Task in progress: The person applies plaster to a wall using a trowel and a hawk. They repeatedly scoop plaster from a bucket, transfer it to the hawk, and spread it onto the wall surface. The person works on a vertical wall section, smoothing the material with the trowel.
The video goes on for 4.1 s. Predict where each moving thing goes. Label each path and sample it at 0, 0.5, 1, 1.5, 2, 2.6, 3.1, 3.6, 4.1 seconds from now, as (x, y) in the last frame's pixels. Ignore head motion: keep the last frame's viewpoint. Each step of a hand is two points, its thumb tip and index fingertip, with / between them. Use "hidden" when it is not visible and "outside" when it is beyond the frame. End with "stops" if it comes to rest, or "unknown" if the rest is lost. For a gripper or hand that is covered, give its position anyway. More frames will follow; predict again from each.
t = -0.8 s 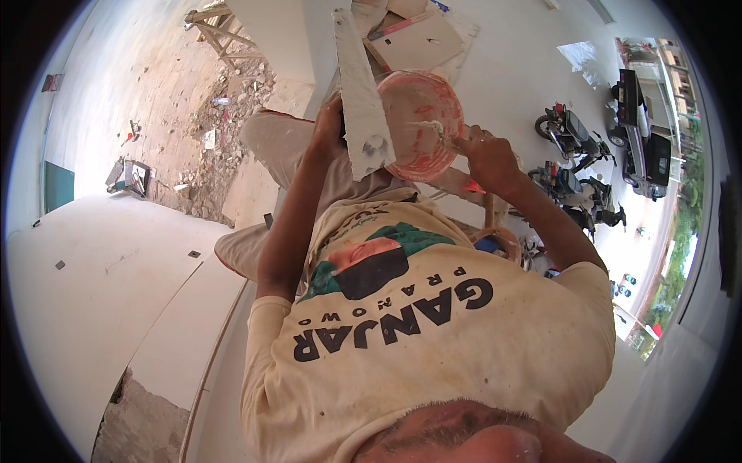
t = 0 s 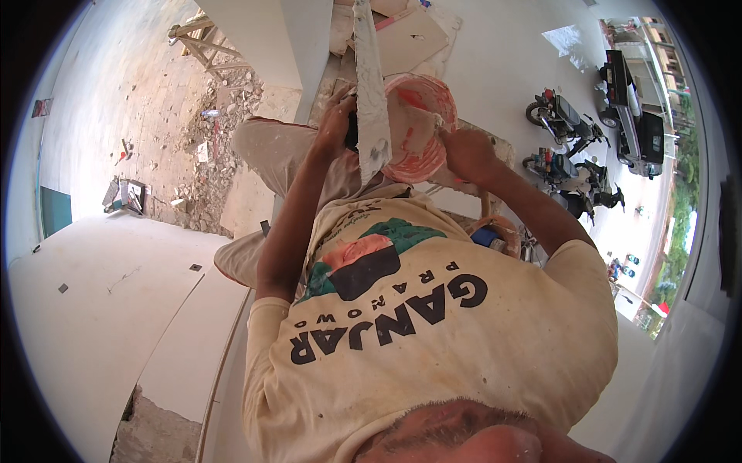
flat rectangular plastering trowel (hawk): (370, 93) (380, 98) (428, 106) (436, 107) (400, 92) (341, 77) (287, 96) (328, 103) (343, 101)
wooden-handled scoop trowel: (434, 120) (445, 117) (455, 132) (450, 152) (426, 153) (408, 137) (407, 116) (390, 86) (375, 87)
left hand: (360, 97)/(370, 86) (370, 100)/(379, 91) (415, 105)/(423, 102) (424, 106)/(430, 100) (397, 92)/(403, 79) (349, 101)/(344, 73) (278, 98)/(292, 93) (312, 112)/(331, 99) (327, 106)/(348, 91)
right hand: (453, 150)/(441, 128) (466, 147)/(458, 126) (468, 156)/(458, 136) (469, 167)/(460, 151) (455, 161)/(443, 148) (440, 161)/(428, 151) (453, 155)/(442, 140) (445, 149)/(434, 121) (410, 162)/(419, 133)

